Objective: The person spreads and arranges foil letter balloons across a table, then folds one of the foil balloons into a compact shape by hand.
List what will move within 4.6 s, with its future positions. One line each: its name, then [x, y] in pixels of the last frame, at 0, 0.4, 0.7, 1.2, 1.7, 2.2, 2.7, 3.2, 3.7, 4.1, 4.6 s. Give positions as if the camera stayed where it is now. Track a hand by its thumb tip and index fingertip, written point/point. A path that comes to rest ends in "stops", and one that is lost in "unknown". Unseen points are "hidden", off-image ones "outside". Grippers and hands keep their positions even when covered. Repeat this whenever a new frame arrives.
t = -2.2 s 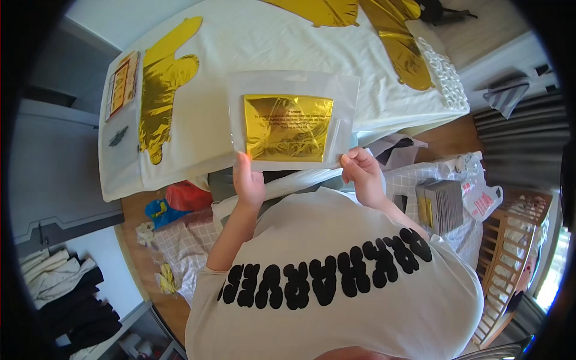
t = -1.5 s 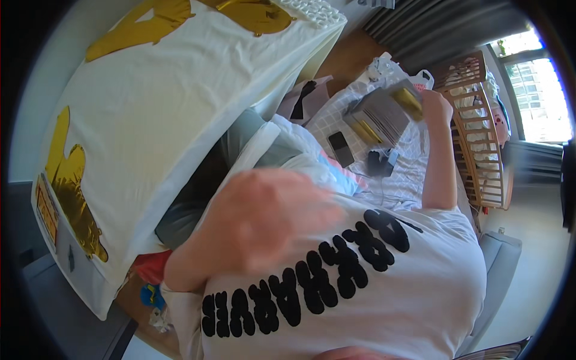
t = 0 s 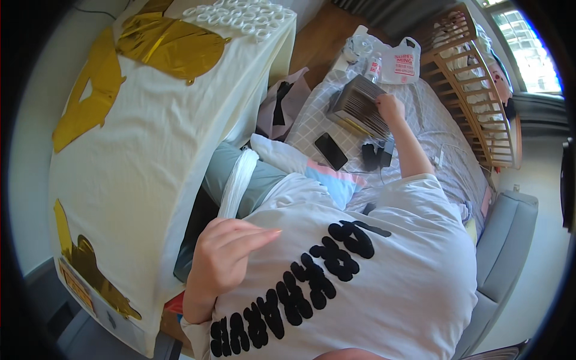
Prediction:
gold foil letter A balloon: [97, 97] [97, 97] [97, 97] [97, 97] [97, 97] [97, 97] [97, 97] [97, 97] [97, 97] [81, 113] [89, 111]
red plastic bag: [175, 303] [175, 303] [175, 303] [175, 303] [175, 303] [182, 309] [185, 306] [185, 307] [161, 347] stops
left hand: [247, 246]/[275, 233] [231, 242]/[253, 227] [257, 205]/[235, 171] [211, 264]/[202, 257] [188, 291]/[183, 290] [190, 295]/[193, 295] [201, 300]/[204, 300] [202, 299]/[203, 299] [153, 327]/[148, 332] [86, 134]/[73, 127] [92, 128]/[91, 123]
right hand: [379, 103]/[377, 102] [380, 104]/[379, 104] [276, 130]/[276, 139] [195, 266]/[186, 268] [185, 287]/[185, 285] [181, 291]/[179, 291] [188, 293]/[188, 289] [195, 300]/[193, 294] [116, 143]/[109, 136] [101, 120]/[97, 115] [101, 118]/[103, 113]

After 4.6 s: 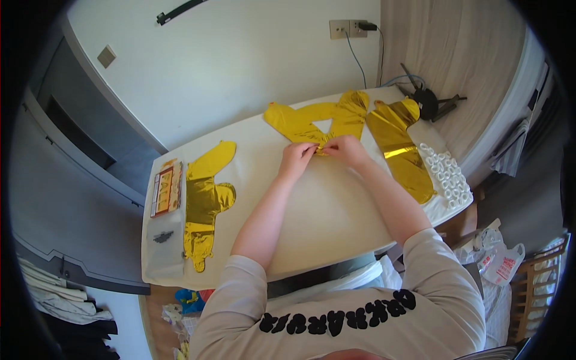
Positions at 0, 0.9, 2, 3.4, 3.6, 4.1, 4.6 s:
gold foil letter A balloon: [320, 135] [319, 135] [312, 130] [305, 129] [305, 128] [313, 124] [323, 129]
gold foil letter A balloon: hidden [345, 168] [325, 171] [324, 176] [323, 175] [323, 179] [318, 189]
left hand: [314, 148]/[314, 143] [334, 166]/[335, 164] [302, 149]/[287, 140] [282, 144]/[260, 135] [273, 145]/[252, 134] [285, 148]/[266, 131] [286, 153]/[271, 133]
right hand: [325, 151]/[328, 149] [329, 147]/[328, 143] [330, 139]/[330, 137] [351, 124]/[354, 121] [349, 121]/[353, 117] [357, 114]/[360, 112] [364, 109]/[367, 108]

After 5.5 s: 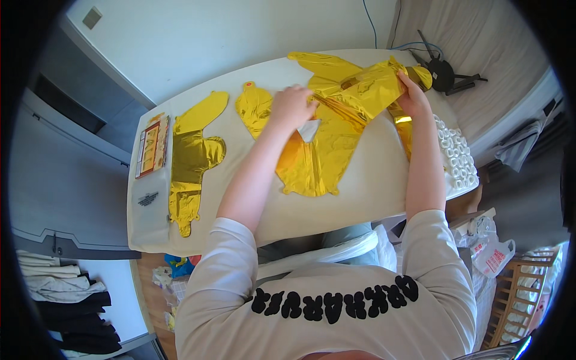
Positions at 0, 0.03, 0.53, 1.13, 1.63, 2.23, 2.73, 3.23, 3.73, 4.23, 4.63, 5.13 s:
gold foil letter A balloon: [362, 85] [361, 85] [366, 82] [370, 106] [383, 111] [400, 113] [414, 116] [431, 118] [493, 206] [455, 256] [426, 265] [402, 309]
gold foil letter A balloon: [315, 148] [319, 151] [308, 143] [300, 161] [301, 174] [302, 179] [302, 179] [286, 191] [308, 122] [329, 77] [337, 87] [337, 87]
left hand: [311, 103]/[306, 92] [321, 107]/[315, 97] [343, 134]/[337, 114] [335, 199]/[331, 162] [326, 222]/[329, 184] [322, 227]/[325, 190] [311, 232]/[313, 193] [270, 249]/[267, 214] [317, 168]/[301, 140] [363, 86]/[332, 70] [391, 215]/[419, 159] [369, 295]/[388, 285]
right hand: [401, 69]/[393, 70] [403, 70]/[395, 70] [412, 71]/[404, 67] [407, 72]/[396, 69] [418, 74]/[408, 70] [433, 96]/[424, 89] [440, 109]/[431, 99] [457, 125]/[448, 113] [510, 267]/[503, 277] [487, 286]/[480, 286] [446, 292]/[436, 300] [464, 284]/[455, 285]

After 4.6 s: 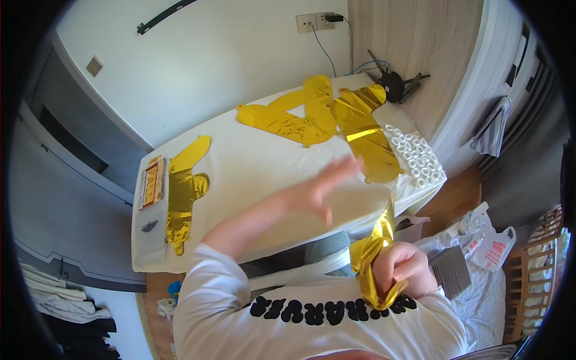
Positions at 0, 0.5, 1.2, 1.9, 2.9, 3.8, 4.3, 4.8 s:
gold foil letter A balloon: [375, 256] [345, 300] [249, 210] [264, 168] [246, 201] stops
left hand: [333, 217]/[358, 165] [325, 291]/[336, 278] [220, 179]/[212, 161] outside/[120, 359] outside outside outside outside
right hand: [399, 277]/[390, 287] [385, 257]/[378, 260] [273, 202]/[270, 187] [285, 180]/[279, 163] [286, 218]/[280, 199] [290, 216]/[283, 196] [299, 226]/[293, 211] [307, 223]/[303, 211]

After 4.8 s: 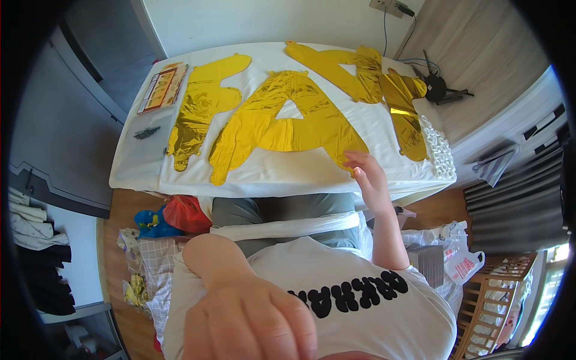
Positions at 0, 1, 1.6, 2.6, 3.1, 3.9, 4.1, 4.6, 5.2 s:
gold foil letter F balloon: [201, 103] [201, 103] [201, 103] [199, 100] [201, 100] outside outside [320, 116] [323, 141]
left hand: outside [244, 166]/[239, 152] [169, 164]/[176, 180] [178, 162]/[167, 154] [186, 159]/[184, 155] [189, 158]/[187, 153] [186, 159]/[185, 153] [236, 182]/[223, 165] [299, 197]/[304, 184]
right hand: [353, 168]/[346, 156] [346, 164]/[347, 155] [273, 150]/[271, 143] [184, 149]/[185, 147] [187, 144]/[184, 131] outside [317, 6]/[307, 6] [311, 159]/[317, 161] [322, 124]/[326, 111]

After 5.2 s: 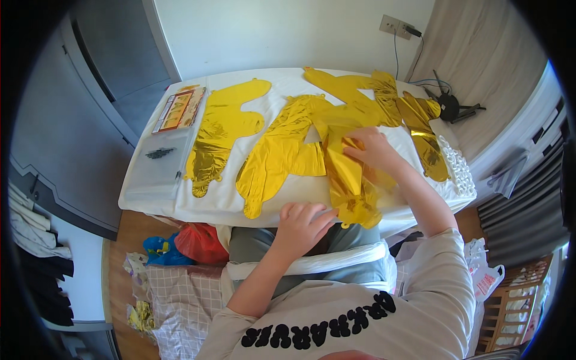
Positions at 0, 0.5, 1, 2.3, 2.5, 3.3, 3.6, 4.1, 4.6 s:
gold foil letter F balloon: [349, 166] [312, 162] [315, 157] [323, 154] stops
left hand: [328, 225]/[334, 212] [284, 225]/[280, 222] [282, 228]/[274, 225] [312, 224]/[317, 210] [308, 226]/[316, 215] [369, 269]/[377, 256] [436, 211]/[444, 192] [428, 180]/[425, 167] [425, 182]/[422, 167]
right hand: [348, 149]/[350, 136] [337, 135]/[337, 125] [347, 104]/[349, 102] [327, 146]/[329, 134] [328, 145]/[328, 133] [426, 151]/[424, 140] [426, 171]/[425, 162] [434, 155]/[431, 155] [429, 171]/[427, 159]

